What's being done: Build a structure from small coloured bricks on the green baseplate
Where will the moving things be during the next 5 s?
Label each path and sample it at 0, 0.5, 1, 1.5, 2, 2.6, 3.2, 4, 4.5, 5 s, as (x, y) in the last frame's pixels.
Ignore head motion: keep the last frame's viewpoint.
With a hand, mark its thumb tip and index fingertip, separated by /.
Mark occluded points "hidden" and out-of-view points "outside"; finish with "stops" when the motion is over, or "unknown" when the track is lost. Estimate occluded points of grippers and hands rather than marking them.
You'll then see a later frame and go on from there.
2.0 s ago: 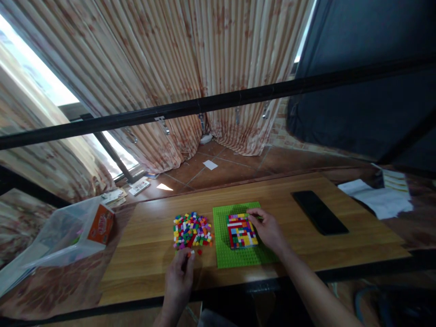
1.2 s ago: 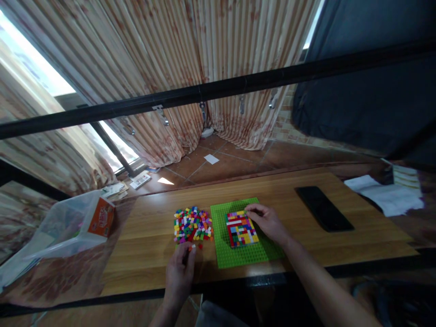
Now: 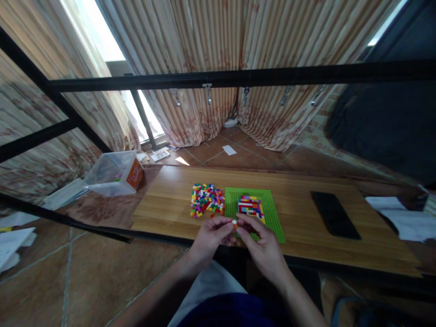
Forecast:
small white brick: (234, 222) (239, 227) (240, 229) (218, 216) (225, 213) (244, 202) (236, 209) stops
small yellow-orange brick: (235, 227) (239, 231) (254, 228) (266, 224) (267, 208) (273, 208) hidden hidden hidden hidden
left hand: (236, 225)/(236, 224) (238, 228)/(239, 233) (241, 231)/(241, 236) (219, 216)/(218, 222) (223, 214)/(224, 218) (242, 204)/(244, 208) (235, 210)/(237, 213) stops
right hand: (239, 230)/(235, 217) (239, 234)/(235, 225) (240, 234)/(238, 226) (269, 227)/(264, 223) (269, 207)/(266, 206) (275, 207)/(274, 206) (262, 199)/(260, 199) (256, 198)/(257, 197) (255, 198)/(256, 197) (266, 201)/(264, 198)

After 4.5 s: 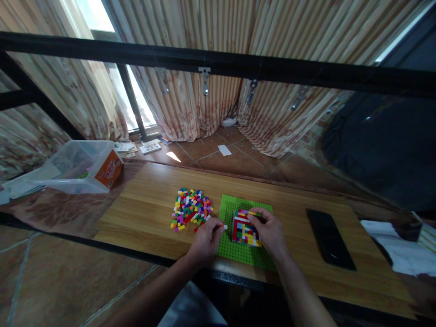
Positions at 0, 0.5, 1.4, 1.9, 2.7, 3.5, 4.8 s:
small white brick: (225, 227) (225, 225) (233, 219) (258, 218) (252, 218) hidden hidden
right hand: (247, 214)/(249, 212) (261, 221)/(258, 215) (237, 228)/(230, 220) (262, 221)/(257, 219) (252, 215)/(253, 210) (254, 217)/(256, 208) (265, 224)/(260, 222)

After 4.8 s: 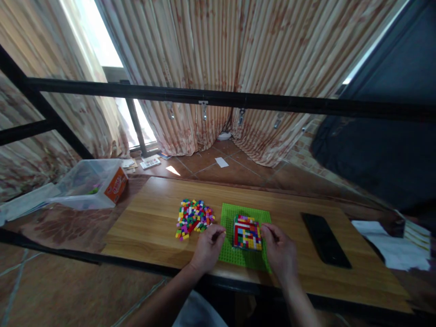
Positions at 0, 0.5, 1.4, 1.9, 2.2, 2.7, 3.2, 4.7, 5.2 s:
left hand: (224, 235)/(226, 235) (224, 235)/(227, 236) (224, 235)/(228, 236) (239, 226)/(243, 223) (246, 223)/(249, 226) (245, 220)/(249, 217) (241, 216)/(245, 212) (248, 220)/(251, 220) (221, 233)/(223, 225)
right hand: (263, 227)/(259, 227) (256, 221)/(254, 222) (252, 219)/(255, 212) (273, 222)/(270, 216) (274, 223)/(270, 216) (273, 223)/(269, 217) (272, 223)/(269, 217) (267, 226)/(266, 220) (262, 221)/(262, 218)

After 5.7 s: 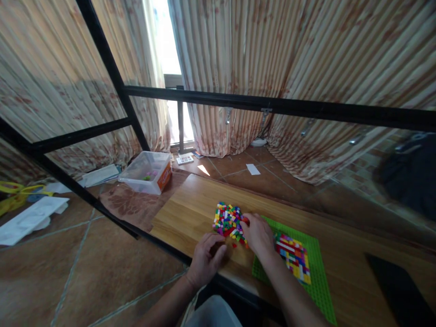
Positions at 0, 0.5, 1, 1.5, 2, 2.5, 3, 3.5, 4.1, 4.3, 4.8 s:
small orange brick: hidden (250, 232) (280, 268) (292, 276) (319, 263) (305, 246) (304, 246) hidden hidden hidden hidden
small red-orange brick: hidden hidden (278, 264) (287, 274) (266, 258) (256, 254) stops
left hand: (225, 247)/(227, 242) (233, 237)/(239, 238) (279, 267)/(279, 276) (289, 279)/(288, 286) (266, 260)/(262, 268) (256, 256)/(254, 262) stops
right hand: (244, 222)/(242, 219) (251, 235)/(248, 225) (282, 275)/(279, 263) (297, 282)/(287, 277) (323, 267)/(316, 262) (311, 248)/(300, 243) (308, 246)/(304, 241) (312, 240)/(304, 237) (306, 240)/(297, 240) (311, 242)/(303, 239) (261, 258)/(253, 253)

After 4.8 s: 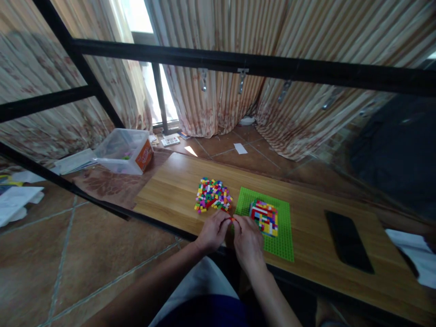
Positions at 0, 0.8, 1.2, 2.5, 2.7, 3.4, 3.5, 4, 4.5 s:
small red-orange brick: (232, 219) (284, 216) (277, 209) (276, 207) (277, 207) hidden hidden hidden hidden
small pink brick: hidden hidden hidden hidden hidden (230, 217) (229, 218) (244, 218) (262, 204)
right hand: (236, 221)/(230, 218) (284, 217)/(282, 216) (280, 210)/(275, 211) (279, 205)/(275, 208) (279, 206)/(274, 208) (230, 223)/(229, 218) (230, 222)/(229, 218) (248, 217)/(243, 216) (263, 206)/(259, 204)

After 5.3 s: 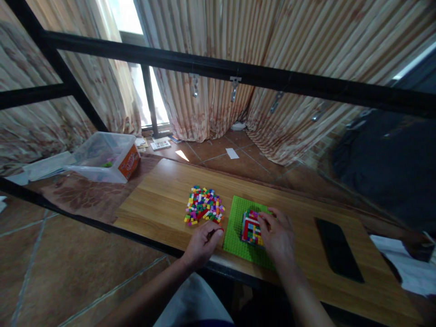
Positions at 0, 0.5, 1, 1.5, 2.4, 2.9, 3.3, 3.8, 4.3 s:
left hand: (222, 231)/(220, 238) (222, 231)/(221, 238) (222, 231)/(222, 238) (220, 230)/(221, 237) (223, 234)/(222, 242) (224, 235)/(222, 242) (224, 235)/(221, 243) (223, 234)/(222, 242) (213, 225)/(218, 221)
right hand: (261, 217)/(258, 215) (257, 211)/(254, 211) (257, 211)/(252, 212) (248, 223)/(243, 218) (252, 218)/(249, 218) (256, 214)/(252, 215) (259, 222)/(253, 215) stops

